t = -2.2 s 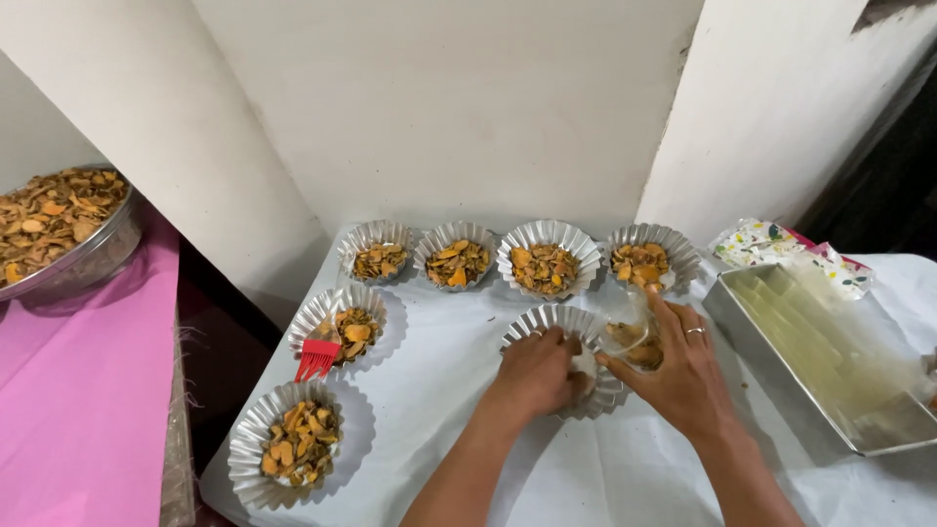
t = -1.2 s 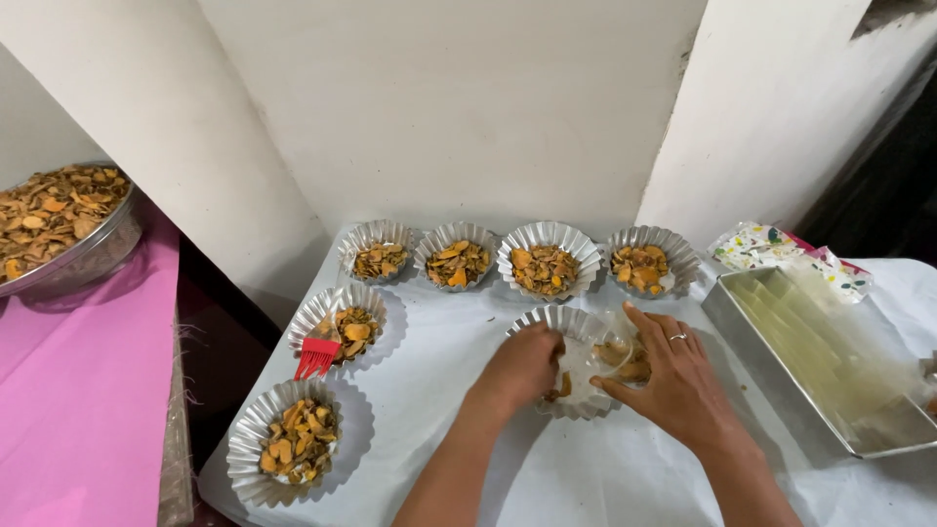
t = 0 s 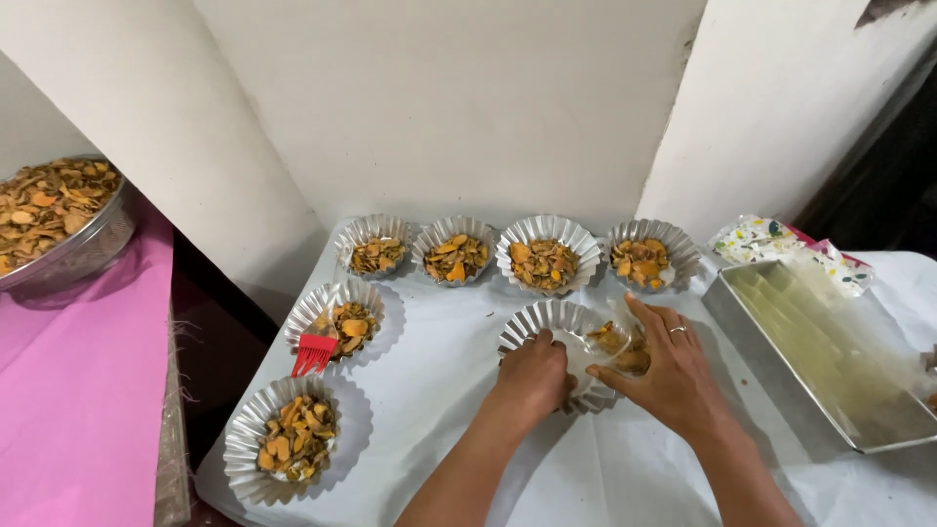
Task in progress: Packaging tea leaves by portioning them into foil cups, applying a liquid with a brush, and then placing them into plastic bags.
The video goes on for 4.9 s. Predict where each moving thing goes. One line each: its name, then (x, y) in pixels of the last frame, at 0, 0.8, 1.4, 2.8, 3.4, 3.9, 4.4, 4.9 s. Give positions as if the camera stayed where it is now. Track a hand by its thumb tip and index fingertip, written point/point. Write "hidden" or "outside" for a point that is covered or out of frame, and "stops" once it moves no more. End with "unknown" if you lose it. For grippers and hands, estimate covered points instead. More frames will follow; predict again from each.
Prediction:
left hand: (565, 377)/(553, 360) (592, 332)/(599, 317) (541, 392)/(558, 367) (593, 327)/(596, 320) (548, 379)/(574, 353) (573, 406)/(583, 383) (589, 340)/(595, 335) (566, 395)/(562, 389)
right hand: (594, 373)/(627, 296) (585, 379)/(614, 300) (594, 368)/(632, 292) (588, 381)/(623, 299) (596, 374)/(632, 294) (603, 372)/(642, 291) (586, 391)/(613, 305) (610, 371)/(648, 292)

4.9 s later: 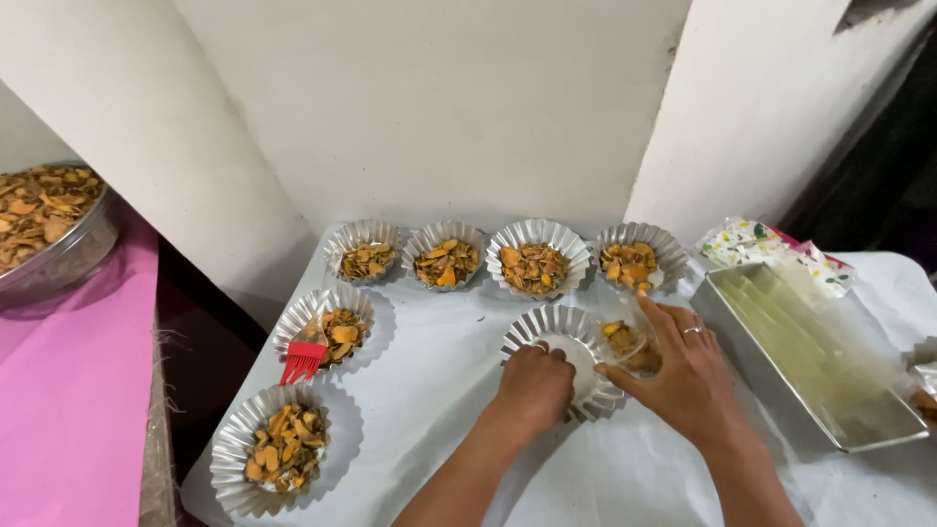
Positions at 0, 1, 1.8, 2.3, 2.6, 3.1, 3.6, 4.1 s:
clear zip bag of dried slices: (627, 344) (617, 351) (643, 399) (629, 390) (618, 402) (619, 389) (655, 347) (705, 443)
fluted foil cup: (565, 362) (565, 362) (565, 362) (565, 362) (565, 362) (565, 362) (565, 362) (683, 463)
left hand: (560, 397)/(556, 391) (607, 354)/(595, 335) (599, 380)/(605, 374) (600, 357)/(583, 325) (601, 351)/(573, 359) (591, 348)/(559, 358) (534, 306)/(515, 301) (612, 422)/(621, 402)
right hand: (604, 372)/(640, 294) (597, 375)/(624, 300) (625, 345)/(612, 361) (630, 339)/(622, 355) (615, 349)/(618, 361) (628, 336)/(622, 357) (698, 305)/(679, 312) (695, 394)/(691, 383)

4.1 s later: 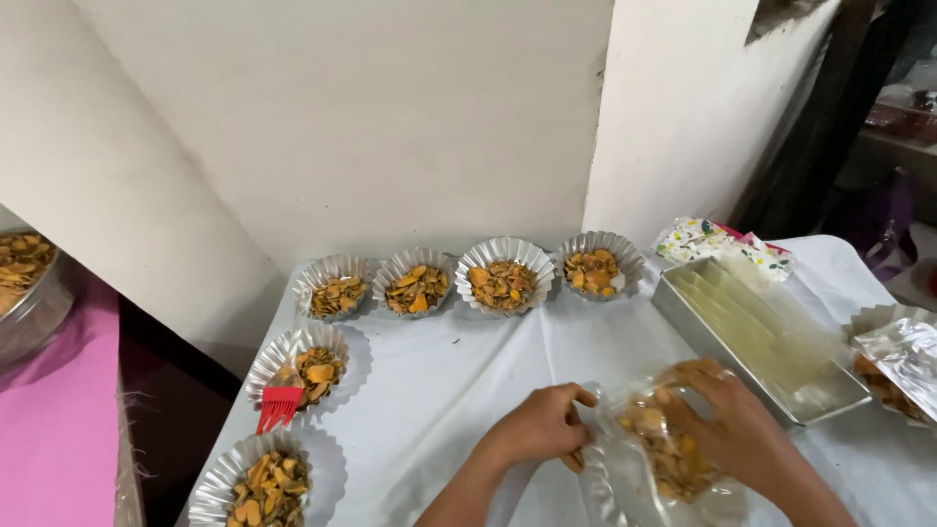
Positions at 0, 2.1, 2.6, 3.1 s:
clear zip bag of dried slices: (668, 444) (891, 497) stops
fluted foil cup: (654, 465) (595, 457) (714, 502) (709, 504)
fluted foil cup: (896, 363) (896, 363) (813, 400) (771, 419)
empty clear plastic bag: (902, 356) (902, 356) (821, 387) (784, 401)
left hand: (589, 434)/(596, 413) (517, 442)/(534, 413) (631, 518)/(624, 455) (681, 433)/(637, 373)

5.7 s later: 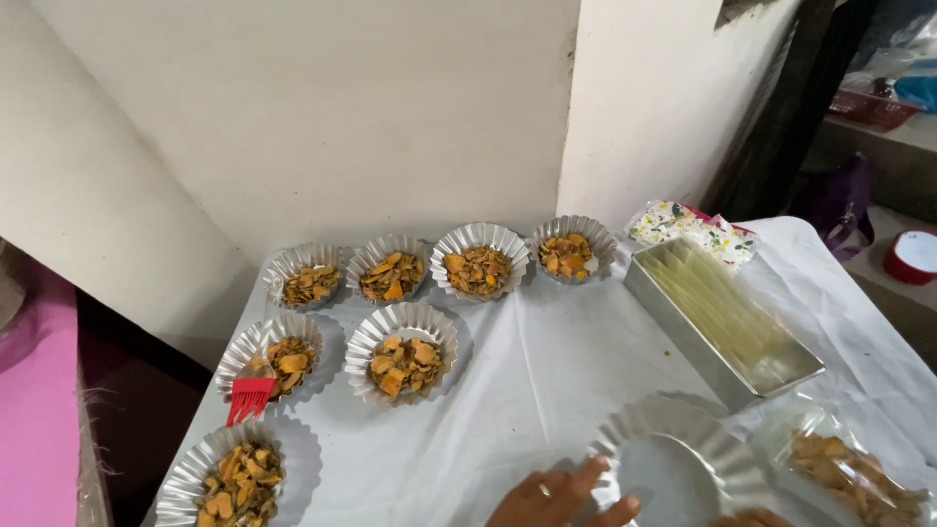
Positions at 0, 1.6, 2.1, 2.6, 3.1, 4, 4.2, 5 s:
fluted foil cup: (676, 468) (528, 346) stops
red silicone brush with clear handle: (255, 382) (255, 382) (242, 391) (232, 287) (319, 311) (440, 322) (464, 315) (312, 323)
dried orange slice: hidden hidden hidden hidden hidden (538, 310) (542, 305) (519, 348)
left hand: outside/(619, 491) (478, 409)/(479, 371) (265, 353)/(235, 375) (253, 288)/(250, 304) (347, 308)/(337, 308) (488, 304)/(466, 296) (495, 306)/(474, 296) (346, 292)/(313, 297)

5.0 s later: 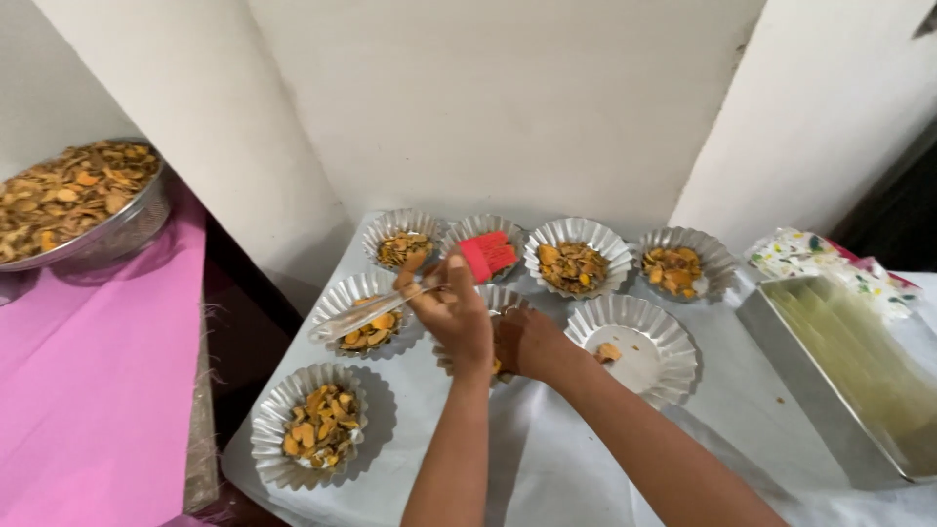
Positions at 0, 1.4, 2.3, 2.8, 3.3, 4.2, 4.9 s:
red silicone brush with clear handle: (427, 285) (518, 290) (445, 289) (537, 309) (470, 283) (477, 311) (443, 308)
dried orange slice: hidden hidden hidden (601, 299) (648, 363) stops
left hand: (457, 261)/(423, 261) (553, 288)/(540, 276) (489, 267)/(468, 264) (567, 297)/(558, 288) (519, 276)/(500, 265) (514, 306)/(503, 298) (480, 289)/(466, 284)
right hand: (499, 351)/(501, 338) (591, 306)/(577, 282) (521, 374)/(524, 365) (598, 296)/(604, 291) (644, 321)/(652, 316) (571, 310)/(568, 302) (526, 364)/(531, 355)

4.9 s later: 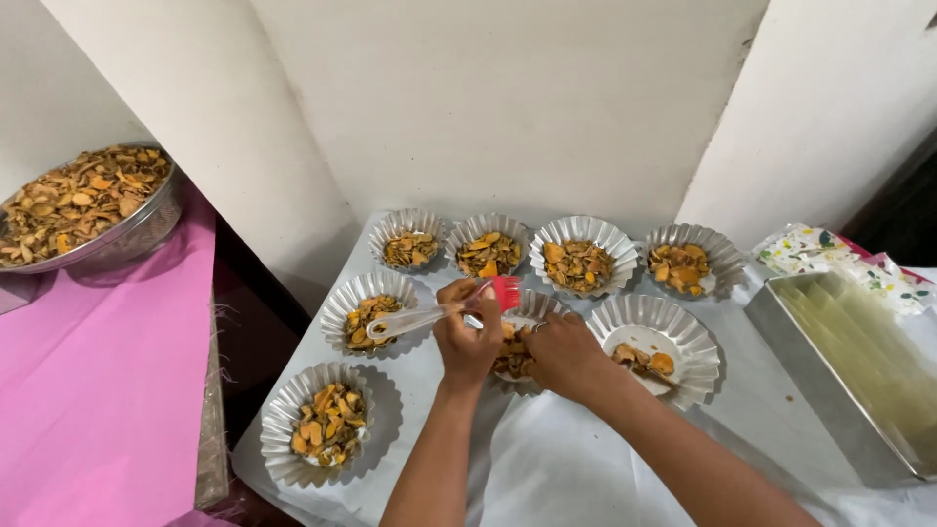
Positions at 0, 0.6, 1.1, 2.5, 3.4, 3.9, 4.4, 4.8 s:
fluted foil cup: (651, 351) (651, 351) (651, 351) (651, 351) (651, 351) (651, 351) (651, 351) (672, 360)
red silicone brush with clear handle: (451, 307) (461, 310) (444, 307) (433, 306) (444, 300) (466, 315) (462, 296) (499, 312)
dried orange slice: hidden hidden hidden hidden (530, 340) (569, 306) hidden hidden
left hand: (487, 288)/(473, 283) (511, 300)/(499, 294) (483, 290)/(465, 283) (478, 291)/(463, 286) (481, 289)/(468, 287) (516, 302)/(502, 298) (487, 299)/(477, 289) (515, 322)/(513, 314)
right hand: (534, 363)/(539, 354) (577, 311)/(574, 301) (595, 341)/(588, 323) (610, 296)/(597, 297) (530, 359)/(534, 348) (575, 307)/(568, 299) (627, 366)/(635, 345) (672, 424)/(688, 414)

